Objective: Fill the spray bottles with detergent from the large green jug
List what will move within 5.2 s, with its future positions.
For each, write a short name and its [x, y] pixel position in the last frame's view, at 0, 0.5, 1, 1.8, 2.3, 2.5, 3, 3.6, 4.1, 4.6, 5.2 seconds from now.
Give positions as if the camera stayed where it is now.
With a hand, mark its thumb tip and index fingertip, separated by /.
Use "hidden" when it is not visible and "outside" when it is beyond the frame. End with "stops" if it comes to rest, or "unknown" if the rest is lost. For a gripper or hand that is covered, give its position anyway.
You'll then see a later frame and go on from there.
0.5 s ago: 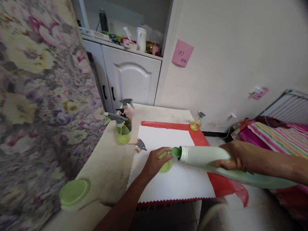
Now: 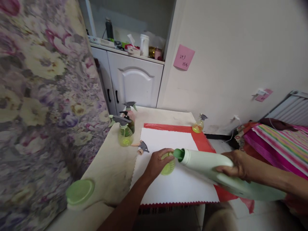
large pale green detergent jug: [229, 173] [215, 161] [175, 130] stops
grey spray head with peach trigger: [143, 147] [143, 147] [143, 147] [143, 147] [143, 147] [143, 147] [143, 146] [143, 147] [127, 127] [139, 133] [169, 150]
left hand: [174, 157]/[175, 153] [172, 156]/[176, 152] [171, 161]/[173, 153] [168, 167]/[173, 151] [166, 168]/[168, 151] [166, 169]/[168, 151] [144, 155]/[147, 150] [142, 152]/[142, 148] [138, 138]/[135, 130] [154, 141]/[149, 133] [177, 155]/[174, 148]
right hand: [215, 168]/[222, 170] [219, 147]/[227, 158] [192, 127]/[186, 139] [189, 153]/[188, 150] [182, 172]/[182, 164] [170, 175]/[176, 158] [164, 174]/[171, 156] stops

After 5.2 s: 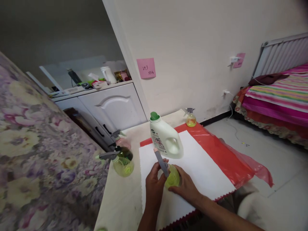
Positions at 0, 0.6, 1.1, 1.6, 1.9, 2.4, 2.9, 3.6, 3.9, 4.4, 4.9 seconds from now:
yellow-green spray bottle: [172, 177] [173, 179] [173, 183] [173, 187] [174, 187] [174, 188] [174, 197] [172, 189] [169, 187] [176, 193] [173, 190]
grey spray head with peach trigger: [163, 165] [161, 163] [153, 163] [149, 168] [151, 168] [151, 167] [151, 167] [147, 168] [144, 167] [153, 168] [153, 169]
left hand: [169, 169]/[165, 162] [168, 170]/[166, 163] [161, 169]/[158, 161] [157, 173]/[154, 165] [161, 175]/[158, 167] [160, 174]/[159, 169] [156, 176]/[158, 169] [153, 173]/[151, 162] [151, 172]/[146, 160] [159, 178]/[160, 166] unknown
right hand: [171, 189]/[172, 166] [171, 190]/[172, 167] [172, 195]/[172, 170] [174, 201]/[174, 173] [175, 202]/[175, 174] [175, 201]/[175, 175] [178, 193]/[173, 182] [179, 173]/[168, 183] [174, 196]/[172, 180] [181, 176]/[173, 201] [180, 177]/[168, 190]

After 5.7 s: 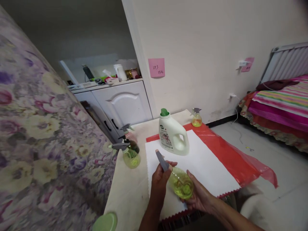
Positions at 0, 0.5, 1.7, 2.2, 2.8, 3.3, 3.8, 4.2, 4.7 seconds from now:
yellow-green spray bottle: [181, 184] [184, 182] [178, 173] [177, 173] [201, 162] [200, 164] stops
grey spray head with peach trigger: [163, 162] [167, 159] [175, 157] [174, 158] [198, 147] stops
left hand: [171, 167]/[172, 164] [175, 170]/[173, 159] [180, 182]/[174, 162] [164, 175]/[166, 167] [170, 177]/[169, 167] [171, 175]/[169, 166] [170, 175]/[167, 166] [172, 177]/[166, 167] [172, 177]/[167, 167]
right hand: [186, 171]/[179, 189] [187, 169]/[184, 191] [182, 183]/[184, 163] [175, 182]/[178, 161] [202, 169]/[198, 150] [209, 168]/[206, 151] [222, 159]/[222, 150] [234, 158]/[235, 149] [210, 144]/[212, 136]

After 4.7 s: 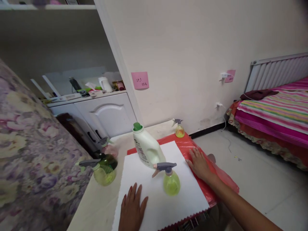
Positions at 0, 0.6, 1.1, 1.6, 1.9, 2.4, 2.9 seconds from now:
yellow-green spray bottle: [171, 184] [171, 184] [171, 184] [171, 184] [171, 184] [167, 188] [172, 183]
grey spray head with peach trigger: [167, 167] [167, 167] [167, 167] [167, 167] [167, 167] [146, 181] [168, 167]
left hand: [144, 198]/[141, 186] [143, 200]/[141, 187] [144, 200]/[141, 187] [144, 201]/[141, 187] [148, 197]/[141, 186] [151, 193]/[150, 179] [162, 192]/[165, 175]
right hand: [188, 160]/[191, 150] [183, 154]/[187, 146] [182, 158]/[184, 150] [178, 172]/[179, 161] [181, 172]/[181, 160] [172, 195]/[172, 175] [171, 191]/[174, 170]

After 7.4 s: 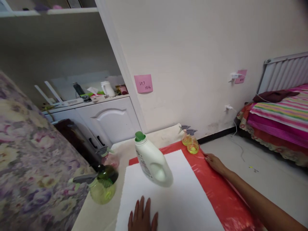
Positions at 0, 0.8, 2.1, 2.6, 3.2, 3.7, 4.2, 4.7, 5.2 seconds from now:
yellow-green spray bottle: [102, 191] [102, 191] [100, 195] [103, 204] outside outside outside outside outside
grey spray head with green trigger: [85, 179] [85, 179] [85, 185] [85, 192] [158, 213] [161, 216] outside outside outside
right hand: [206, 158]/[203, 155] outside/[166, 220] outside/[166, 228] outside/[164, 228] outside/[169, 211] outside/[170, 211] outside/[169, 214] outside/[170, 214] outside

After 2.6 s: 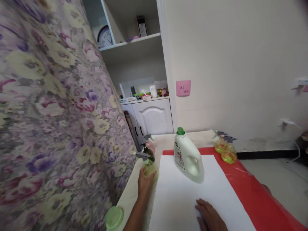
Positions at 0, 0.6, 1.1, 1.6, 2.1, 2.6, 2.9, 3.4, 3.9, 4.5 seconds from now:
yellow-green spray bottle: [149, 170] [200, 211] [206, 216] [204, 214] [206, 216] outside outside outside outside outside
grey spray head with green trigger: [143, 156] [196, 186] [202, 188] [201, 192] [204, 194] [209, 198] [215, 218] [216, 219] [213, 229] [207, 224]
left hand: [154, 171]/[147, 166] [203, 223]/[190, 195] [203, 196]/[200, 186] [204, 199]/[201, 193] [206, 199]/[203, 190] [200, 203]/[200, 190] [207, 219]/[211, 208] [203, 227]/[206, 217] outside/[203, 221] outside/[195, 210]
right hand: [200, 217]/[195, 207] [201, 222]/[202, 194] [201, 225]/[202, 196] [201, 226]/[202, 197] [202, 227]/[202, 197] outside/[199, 210] outside/[197, 228] outside/[196, 228] outside outside

